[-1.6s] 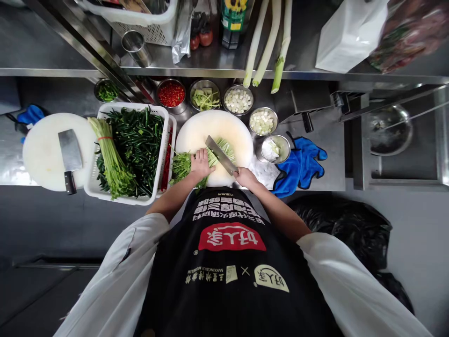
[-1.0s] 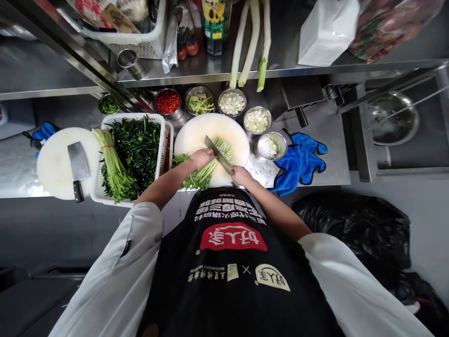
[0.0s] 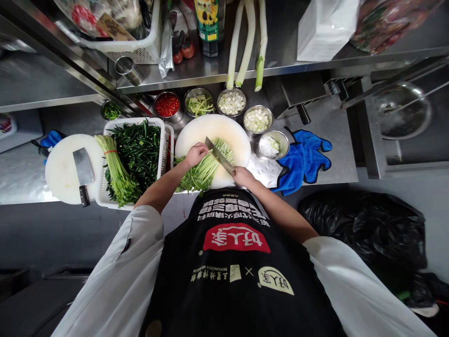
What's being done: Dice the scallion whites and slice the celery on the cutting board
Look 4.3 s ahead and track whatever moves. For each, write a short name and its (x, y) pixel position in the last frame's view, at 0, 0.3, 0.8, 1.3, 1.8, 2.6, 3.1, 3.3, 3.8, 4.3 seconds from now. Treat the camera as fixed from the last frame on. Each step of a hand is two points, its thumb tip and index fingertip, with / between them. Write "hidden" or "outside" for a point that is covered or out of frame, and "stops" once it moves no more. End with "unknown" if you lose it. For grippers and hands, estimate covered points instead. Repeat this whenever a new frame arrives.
left hand: (209, 152)/(208, 153) (204, 147)/(202, 146) (198, 113)/(196, 113) (196, 161)/(197, 161) (197, 157)/(194, 156) (191, 147)/(188, 147) unknown

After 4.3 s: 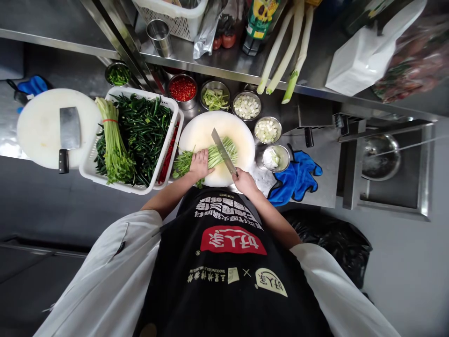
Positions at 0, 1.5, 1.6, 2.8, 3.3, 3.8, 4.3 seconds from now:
steel cleaver with black handle: (224, 153) (223, 157) (222, 156) (210, 149) (222, 157) (221, 157) (216, 158)
loose bunch of celery stalks: (208, 158) (211, 155) (210, 155) (213, 154) (216, 154) stops
right hand: (233, 175)/(233, 173) (233, 179)/(232, 174) (232, 179)/(231, 173) (220, 168)/(221, 170) (232, 175)/(232, 177) (232, 176)/(233, 177) (227, 178)/(228, 179)

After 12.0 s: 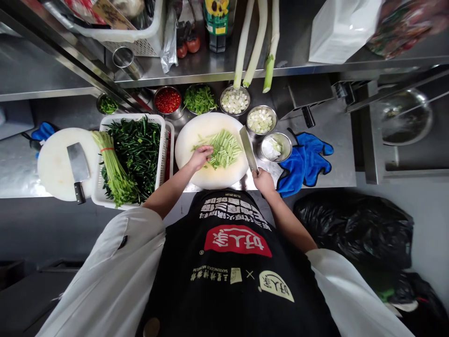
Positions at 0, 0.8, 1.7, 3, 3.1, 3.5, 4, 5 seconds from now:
steel cleaver with black handle: (248, 150) (242, 143) (247, 136) (250, 148) stops
left hand: (215, 151)/(212, 151) (236, 169)/(231, 171) (204, 170)/(201, 172) (205, 154)/(206, 155) unknown
right hand: (253, 172)/(254, 174) (230, 169)/(239, 168) (235, 159)/(244, 158) (253, 170)/(254, 168) stops

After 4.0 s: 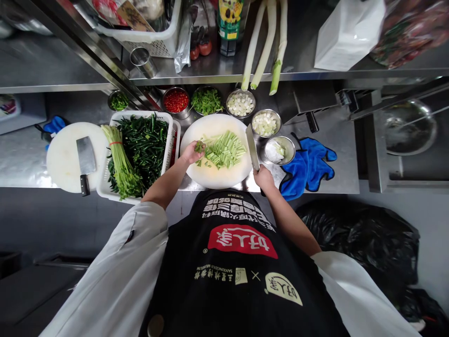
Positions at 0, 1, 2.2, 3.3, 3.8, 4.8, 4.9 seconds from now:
left hand: (201, 143)/(201, 146) (207, 158)/(210, 155) (204, 149)/(196, 150) (199, 160)/(200, 156) (207, 167)/(209, 161) (216, 169)/(222, 164) (217, 169)/(222, 165)

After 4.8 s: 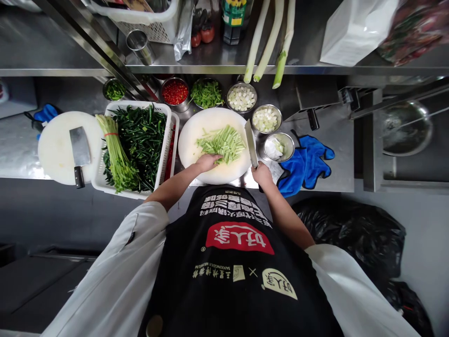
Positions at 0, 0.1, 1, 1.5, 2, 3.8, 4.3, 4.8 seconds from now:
left hand: (216, 164)/(222, 159) (216, 164)/(221, 160) (209, 153)/(209, 152) (213, 156)/(216, 154) (216, 152)/(216, 147) unknown

